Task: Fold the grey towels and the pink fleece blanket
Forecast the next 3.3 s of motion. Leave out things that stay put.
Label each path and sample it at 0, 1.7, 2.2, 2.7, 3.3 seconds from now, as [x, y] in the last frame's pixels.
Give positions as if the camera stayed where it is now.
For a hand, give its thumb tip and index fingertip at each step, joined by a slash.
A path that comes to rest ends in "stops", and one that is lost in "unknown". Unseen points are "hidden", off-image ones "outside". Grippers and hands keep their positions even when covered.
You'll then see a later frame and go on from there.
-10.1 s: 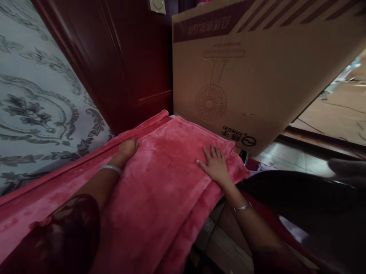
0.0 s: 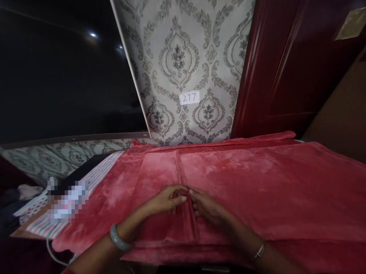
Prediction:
pink fleece blanket: [240, 190] [251, 192] [252, 191] [229, 176] [229, 176]
right hand: [187, 189]/[181, 191] [189, 215]/[192, 189] [197, 216]/[191, 196] [168, 215]/[167, 188] [174, 171]/[170, 159]

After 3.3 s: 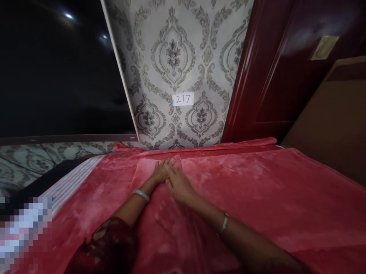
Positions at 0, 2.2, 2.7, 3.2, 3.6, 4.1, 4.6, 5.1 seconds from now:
pink fleece blanket: [240, 202] [240, 202] [240, 202] [243, 208] [211, 191] [208, 199] [179, 205] [200, 203]
right hand: [168, 182]/[163, 167] [164, 200]/[166, 181] [165, 197]/[166, 179] [168, 179]/[165, 164] [157, 173]/[148, 159] [157, 163]/[157, 162] [133, 131]/[133, 131] [153, 162]/[151, 163]

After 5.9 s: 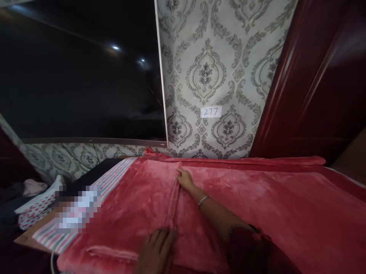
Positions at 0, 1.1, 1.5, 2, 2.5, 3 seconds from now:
left hand: [164, 248]/[175, 230] [156, 187]/[156, 177] [157, 166]/[157, 161] [160, 170]/[157, 165] [168, 186]/[167, 176] [174, 191]/[172, 179]

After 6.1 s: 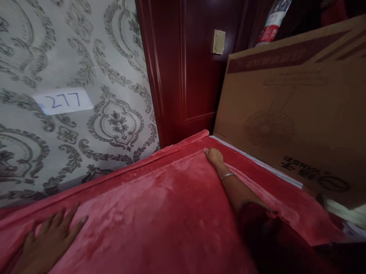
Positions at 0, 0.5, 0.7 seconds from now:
right hand: [204, 149]/[206, 151] [220, 161]/[221, 161] [228, 164]/[230, 167]

